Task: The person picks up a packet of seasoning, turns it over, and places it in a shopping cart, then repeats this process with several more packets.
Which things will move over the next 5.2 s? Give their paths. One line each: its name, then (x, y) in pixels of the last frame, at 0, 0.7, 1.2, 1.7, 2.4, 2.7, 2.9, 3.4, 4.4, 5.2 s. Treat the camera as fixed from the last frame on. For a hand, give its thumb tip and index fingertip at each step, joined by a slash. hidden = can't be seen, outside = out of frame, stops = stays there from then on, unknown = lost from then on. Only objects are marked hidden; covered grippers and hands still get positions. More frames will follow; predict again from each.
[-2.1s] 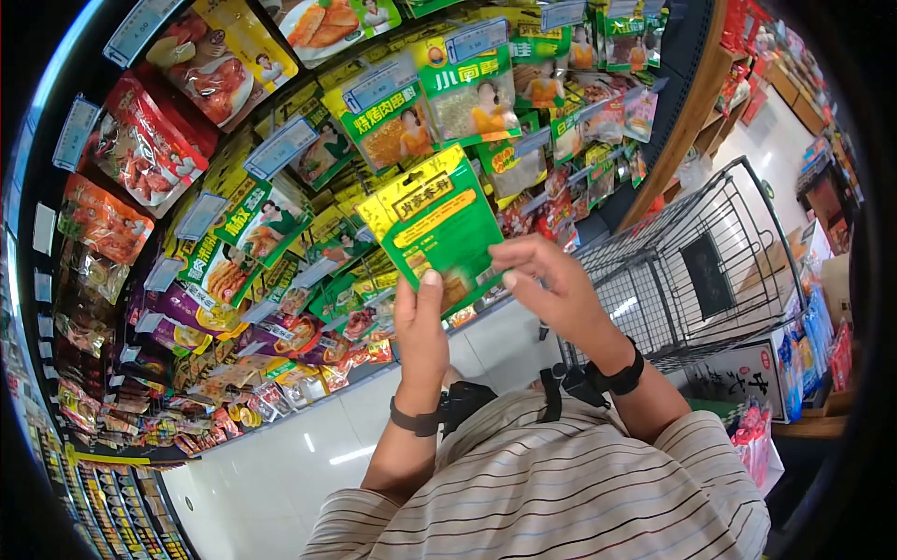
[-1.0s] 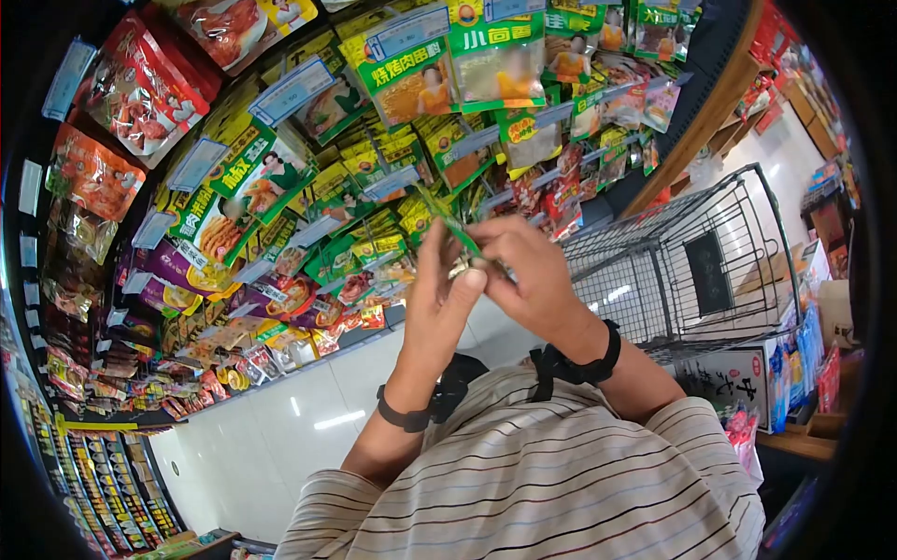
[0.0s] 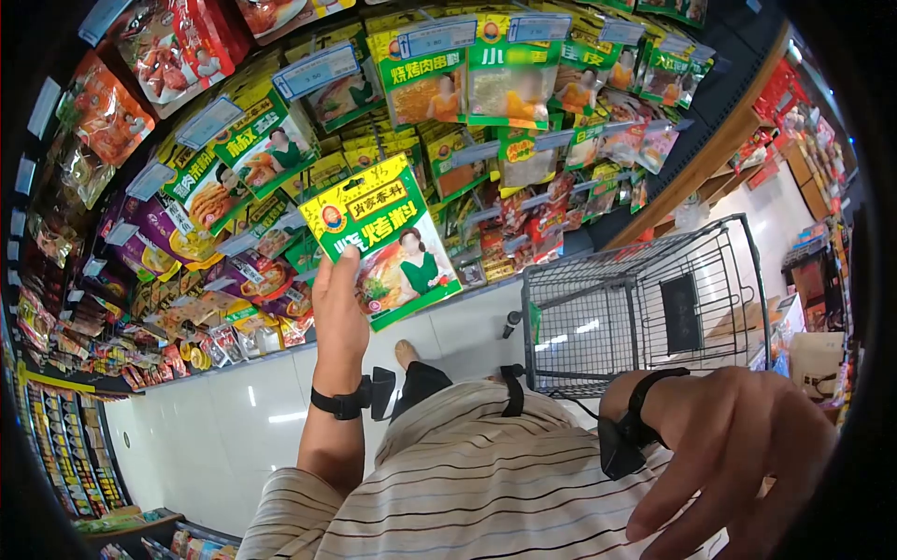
green and yellow barbecue seasoning packet: (383, 241) (353, 186) (345, 145) (349, 122) (351, 126) (349, 124) (351, 99) stops
green and yellow barbecue seasoning packet: hidden hidden hidden hidden hidden hidden hidden hidden (556, 323) (536, 325)
left hand: (353, 249)/(360, 229) (318, 186)/(329, 170) (307, 134)/(320, 119) (303, 137)/(299, 119) (299, 149)/(292, 127) (297, 156)/(283, 130) (297, 164)/(287, 135) (332, 196)/(336, 181) (558, 314)/(559, 301) (524, 325)/(528, 306)

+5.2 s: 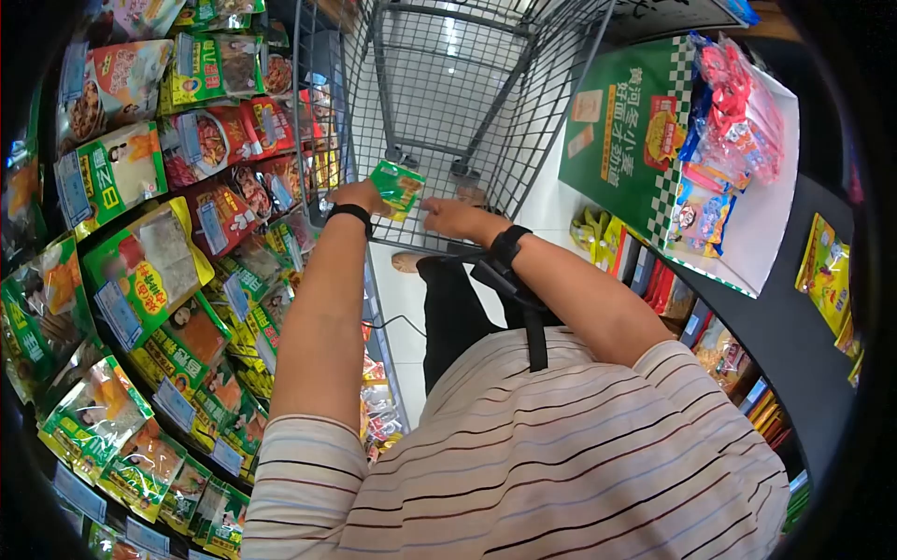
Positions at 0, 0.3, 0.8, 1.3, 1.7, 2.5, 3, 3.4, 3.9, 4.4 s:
green and yellow barbecue seasoning packet: (395, 189) (399, 191) (401, 174) (364, 241) (258, 370) (207, 491) (231, 516) (242, 546) (248, 555) (251, 557)
left hand: (389, 216)/(368, 191) (377, 203)/(365, 187) (384, 158)/(390, 167) (340, 274)/(344, 239) (269, 390)/(262, 358) (252, 498)/(250, 481) (276, 517)/(273, 503) (288, 547)/(272, 545) (288, 545)/(264, 547) (281, 557)/(261, 545)
right hand: (425, 222)/(424, 209) (413, 220)/(413, 205) (424, 188)/(422, 176) (377, 207)/(370, 202) (278, 377)/(261, 356) (234, 504)/(215, 483) (243, 523)/(238, 506) (255, 542)/(241, 528) (266, 555)/(249, 540) outside/(260, 556)

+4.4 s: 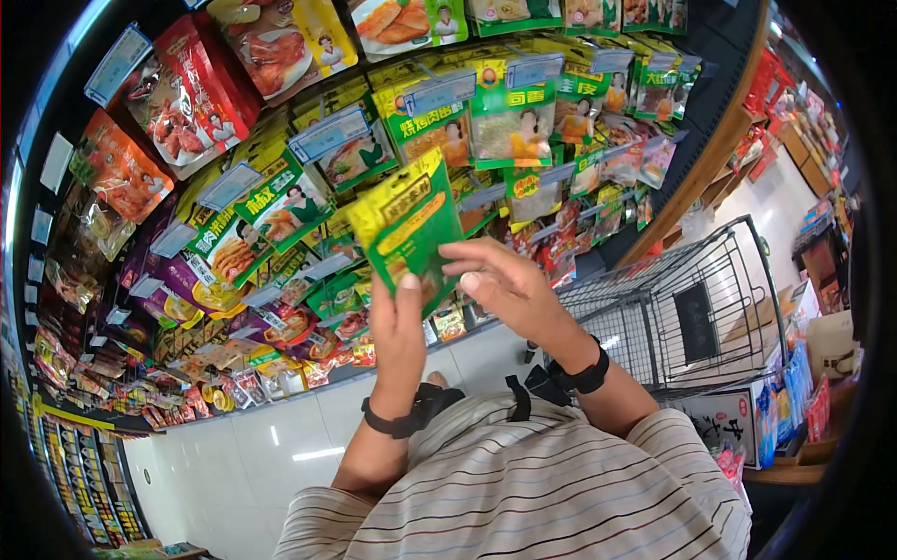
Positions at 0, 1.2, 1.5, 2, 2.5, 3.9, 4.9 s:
green and yellow barbecue seasoning packet: (409, 232) (368, 231) (368, 214) (356, 182) (357, 173) (350, 183) (351, 170)
left hand: (417, 279)/(409, 253) (349, 250)/(353, 228) (339, 221)/(342, 200) (309, 158)/(314, 148) (310, 151)/(320, 138) (295, 155)/(316, 147) (305, 136)/(321, 132)
right hand: (468, 280)/(450, 253) (383, 200)/(372, 189) (380, 176)/(372, 166) (373, 144)/(367, 134) (384, 140)/(377, 129) (359, 143)/(347, 139) (366, 132)/(357, 126)

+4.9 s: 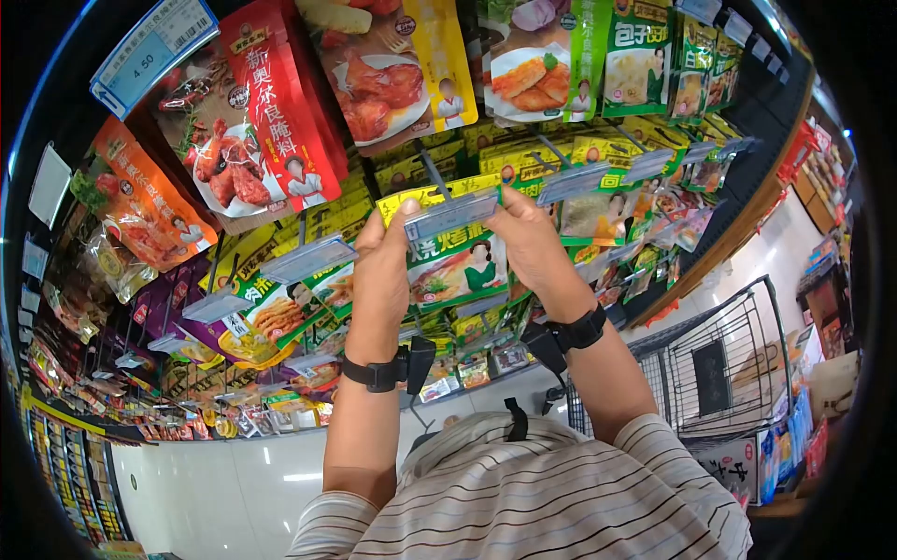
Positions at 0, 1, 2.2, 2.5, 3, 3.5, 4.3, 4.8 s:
green and yellow barbecue seasoning packet: (448, 246) (443, 241) (439, 232) stops
left hand: (408, 204)/(424, 199) (426, 236)/(409, 220) (424, 271)/(419, 270) (415, 309)/(403, 293) (469, 296)/(464, 285) (609, 375)/(605, 367) (623, 367)/(618, 363) (622, 358)/(619, 357)
right hand: (481, 211)/(466, 198) (479, 211)/(480, 211) (497, 258)/(492, 260) (560, 290)/(549, 291) (610, 406)/(619, 396) (590, 459)/(593, 454) (584, 447)/(587, 450) (575, 446)/(577, 445)

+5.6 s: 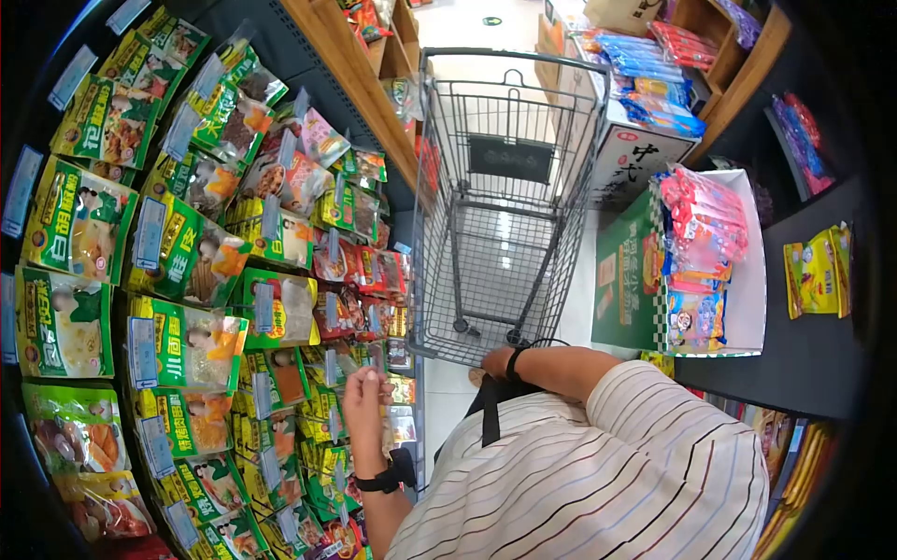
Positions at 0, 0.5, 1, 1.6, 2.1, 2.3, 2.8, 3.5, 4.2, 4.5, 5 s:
bunch of green and yellow cinnamon packets: (193, 253) (193, 253) (193, 253) (193, 253) (193, 253) (193, 253) (185, 259) (198, 269) (201, 270) (196, 272) (209, 261)
left hand: (369, 374)/(374, 371) (360, 378)/(366, 374) (357, 383)/(364, 383) (416, 294)/(416, 295) (395, 293)/(396, 296) (376, 289)/(379, 290) (352, 310)/(356, 307) (364, 316)/(369, 314) (378, 293)/(382, 299) (378, 289)/(383, 297) (369, 291)/(375, 296)
right hand: (494, 375)/(492, 371) (499, 348)/(495, 346) (484, 315)/(478, 310) (495, 301)/(481, 296) (498, 297)/(496, 293) (456, 283)/(461, 281) (185, 214)/(184, 201) (171, 232)/(180, 219) (167, 220)/(172, 214) (162, 227)/(169, 224) (169, 210)/(171, 203)

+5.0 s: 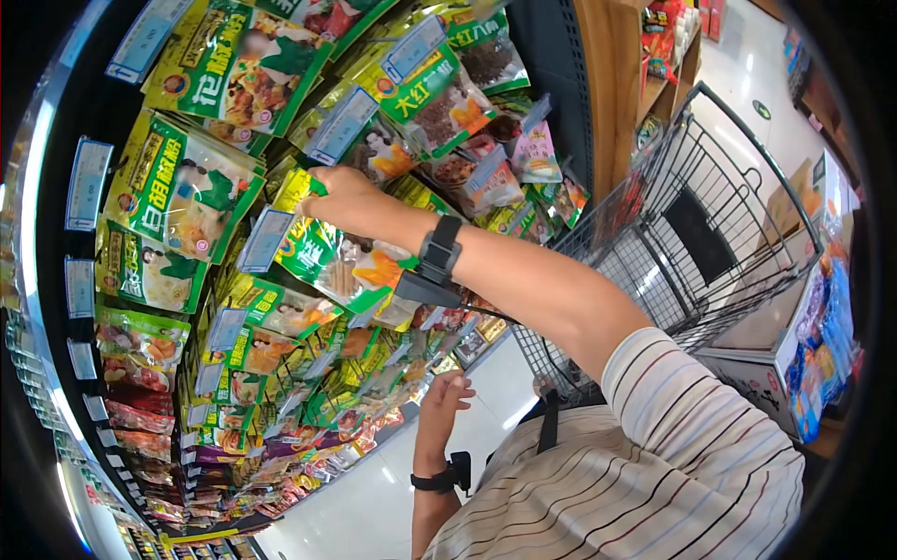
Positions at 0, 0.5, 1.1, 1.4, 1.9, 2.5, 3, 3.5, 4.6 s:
bunch of green and yellow cinnamon packets: (336, 248) (345, 259) (389, 273) (497, 294) (605, 289) (575, 307) (562, 321) (556, 296) hidden
left hand: (458, 379)/(463, 376) (428, 374)/(435, 368) (432, 372)/(440, 367) (439, 373)/(446, 367) (452, 376)/(458, 371) (455, 381)/(460, 378) (457, 382)/(462, 380) (452, 386)/(455, 381) (433, 394)/(440, 390)
right hand: (303, 206)/(316, 172) (300, 215)/(308, 209) (369, 249)/(367, 227) (503, 251)/(497, 242) (607, 273)/(603, 267) (583, 307)/(586, 302) (581, 309)/(576, 300) (568, 279)/(568, 272) (297, 188)/(316, 178)

